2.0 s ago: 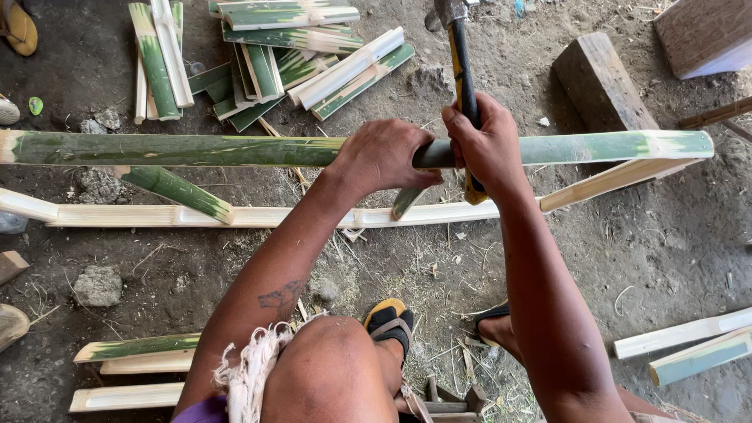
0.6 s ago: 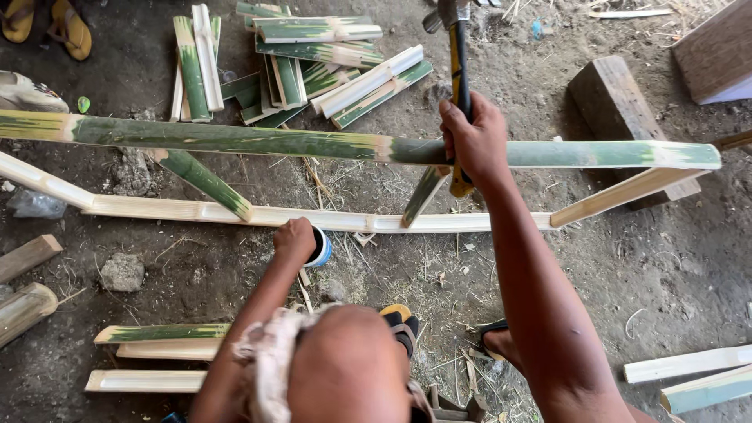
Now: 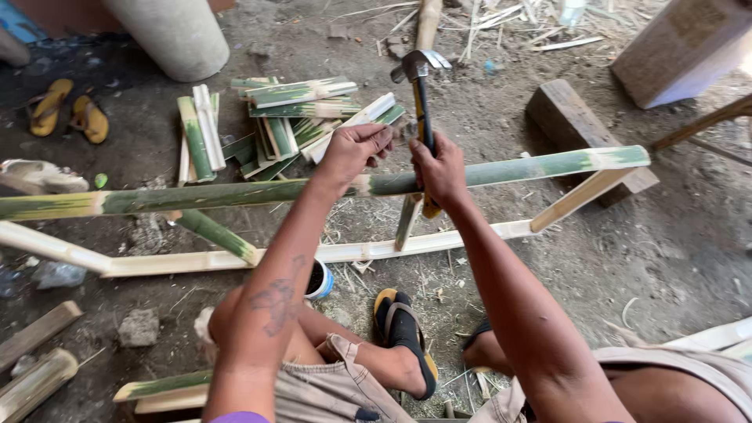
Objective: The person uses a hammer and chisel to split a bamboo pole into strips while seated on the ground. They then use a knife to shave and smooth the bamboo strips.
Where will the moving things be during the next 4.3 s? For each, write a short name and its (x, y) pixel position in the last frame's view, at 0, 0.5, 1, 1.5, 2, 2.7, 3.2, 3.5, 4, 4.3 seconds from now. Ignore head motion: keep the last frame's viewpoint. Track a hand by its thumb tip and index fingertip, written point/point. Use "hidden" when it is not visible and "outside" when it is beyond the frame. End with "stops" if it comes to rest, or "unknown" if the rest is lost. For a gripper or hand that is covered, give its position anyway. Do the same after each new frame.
claw hammer with black and yellow handle: (424, 127) (477, 153) (477, 205) (470, 199) (485, 193) (482, 226) (495, 224) (518, 220) (572, 188) (476, 221)
ladder-like bamboo frame: (329, 188) (332, 188) (333, 186) (331, 187) (335, 186) (330, 198) (329, 203) (328, 203) (329, 201) (335, 202)
small metal nail: (389, 139) (414, 167) (418, 167) (419, 172) (421, 173) (420, 189) (420, 189) (420, 189) (420, 189) hidden
left hand: (396, 137)/(403, 136) (419, 167)/(416, 166) (421, 176)/(418, 176) (424, 178)/(419, 175) (424, 179)/(421, 177) (406, 210)/(409, 177) (397, 205)/(384, 209) (392, 203)/(386, 208) stops
right hand: (414, 141)/(417, 150) (475, 171)/(465, 161) (484, 236)/(478, 240) (480, 223)/(492, 232) (493, 216)/(503, 230) (489, 248)/(500, 259) (503, 258)/(509, 266) (523, 251)/(520, 255) (579, 254)/(556, 262) (487, 247)/(491, 263)

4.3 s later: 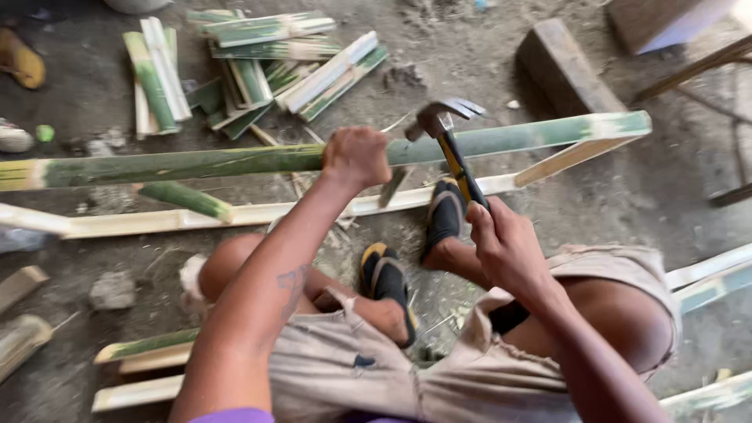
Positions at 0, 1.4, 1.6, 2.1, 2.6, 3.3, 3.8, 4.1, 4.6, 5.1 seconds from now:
claw hammer with black and yellow handle: (464, 176) (415, 161) (402, 162) (407, 157) (404, 158) (404, 162) (404, 158) (440, 148) (450, 160) (482, 168)
ladder-like bamboo frame: (315, 157) (299, 145) (299, 145) (299, 145) (299, 145) (299, 145) (299, 145) (299, 145) (317, 141) (318, 137)
small metal nail: hidden hidden hidden hidden hidden hidden hidden (324, 180) (398, 117) (405, 122)
left hand: (371, 161)/(369, 164) (329, 142)/(332, 93) (267, 192)/(253, 181) (302, 229)/(304, 228) (301, 233)/(299, 229) (304, 232)/(306, 229) (291, 220)/(288, 219) (329, 191)/(325, 186) (407, 115)/(405, 114) (405, 128)/(403, 125)
right hand: (475, 203)/(477, 219) (416, 178)/(422, 196) (399, 179)/(411, 193) (407, 180)/(419, 191) (405, 178)/(416, 188) (403, 182)/(417, 192) (402, 171)/(414, 186) (436, 163)/(432, 182) (451, 173)/(448, 192) (489, 194)/(483, 213)

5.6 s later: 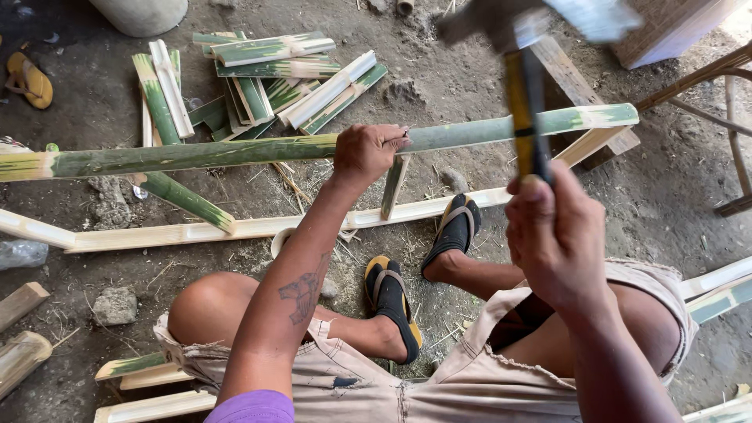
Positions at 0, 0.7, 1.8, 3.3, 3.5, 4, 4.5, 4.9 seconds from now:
claw hammer with black and yellow handle: (531, 147) (482, 171) (557, 136) (488, 165) (471, 165) (555, 207) (513, 246) (513, 246)
ladder-like bamboo frame: (317, 147) (313, 150) (303, 151) (302, 154) (303, 156) (307, 150) (308, 152) (295, 146)
left hand: (408, 139)/(406, 136) (406, 147)/(402, 134) (356, 158)/(357, 157) (356, 159)/(357, 160) (360, 160)/(360, 160) (397, 167)/(395, 134) (422, 168)/(412, 142) (187, 164)/(171, 173)
right hand: (524, 181)/(507, 194) (486, 195)/(489, 211) (553, 195)/(532, 209) (483, 180)/(487, 201) (477, 193)/(485, 211) (567, 222)/(577, 232) (513, 221)/(501, 212) (395, 154)/(396, 136)

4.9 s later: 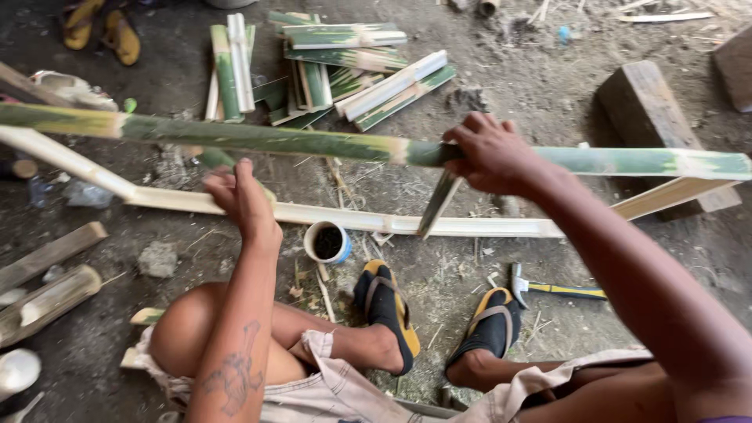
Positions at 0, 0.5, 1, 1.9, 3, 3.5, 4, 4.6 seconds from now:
ladder-like bamboo frame: (347, 146) (375, 177) (357, 221) (381, 215) (439, 137) (457, 125) (464, 122) (469, 127)
left hand: (241, 145)/(225, 150) (264, 135)/(287, 153) (237, 156)/(272, 187) (335, 168)/(334, 177) (482, 113)/(501, 115) (529, 147)/(549, 138) (531, 153)/(563, 141) (563, 188)/(574, 151)
right hand: (448, 168)/(452, 149) (504, 213)/(499, 184) (495, 117)/(509, 109) (540, 84)/(538, 75) (584, 204)/(590, 149) (567, 191)/(570, 130) (559, 182)/(574, 139) (576, 198)/(608, 169)

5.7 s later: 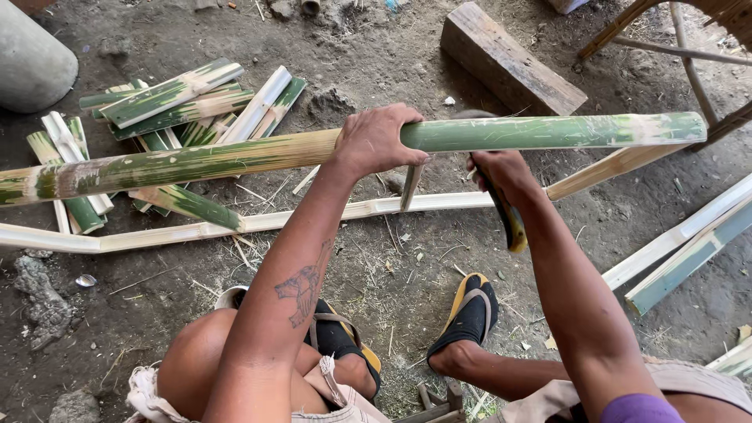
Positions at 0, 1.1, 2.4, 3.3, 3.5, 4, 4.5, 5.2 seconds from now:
claw hammer with black and yellow handle: (496, 188) (478, 138) (445, 105) (438, 112) (435, 108) (450, 118) (489, 167) (536, 178)
ladder-like bamboo frame: (320, 147) (318, 141) (303, 124) (308, 135) (308, 130) (297, 135) (319, 137) (321, 137)
small metal nail: hidden hidden hidden hidden hidden (421, 85) (430, 110) (432, 117)
left hand: (426, 164)/(420, 131) (425, 158)/(422, 121) (322, 256)/(320, 254) (308, 228)/(309, 234) (308, 215)/(302, 213) (415, 88)/(415, 67) (428, 111)/(425, 113) (431, 129)/(430, 126)
right hand: (472, 150)/(468, 154) (442, 121)/(461, 122) (423, 109)/(439, 101) (415, 120)/(436, 111) (412, 116)/(432, 107) (420, 100)/(428, 102) (475, 125)/(473, 139) (522, 220)/(525, 211)

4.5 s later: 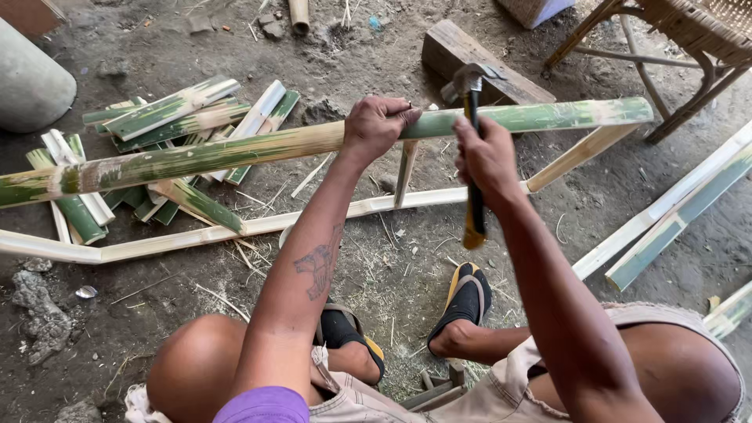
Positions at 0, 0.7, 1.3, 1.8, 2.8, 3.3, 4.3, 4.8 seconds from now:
claw hammer with black and yellow handle: (474, 153) (513, 152) (480, 155) (488, 163) (480, 157) (469, 158) (493, 158) (534, 124)
small metal nail: (417, 110) (419, 117) (418, 120) (415, 130) (415, 130) (415, 130) (415, 130) hidden
left hand: (415, 111)/(412, 114) (418, 128)/(418, 126) (419, 127)/(418, 128) (402, 153)/(400, 122) (384, 143)/(383, 138) (383, 142)/(382, 137) (387, 139)/(383, 134) (381, 140)/(380, 138)
right hand: (458, 120)/(457, 133) (505, 195)/(508, 189) (491, 165)/(492, 181) (490, 184)/(505, 197) (494, 166)/(499, 173) (469, 179)/(485, 197) (503, 172)/(505, 201) (527, 151)/(526, 173)

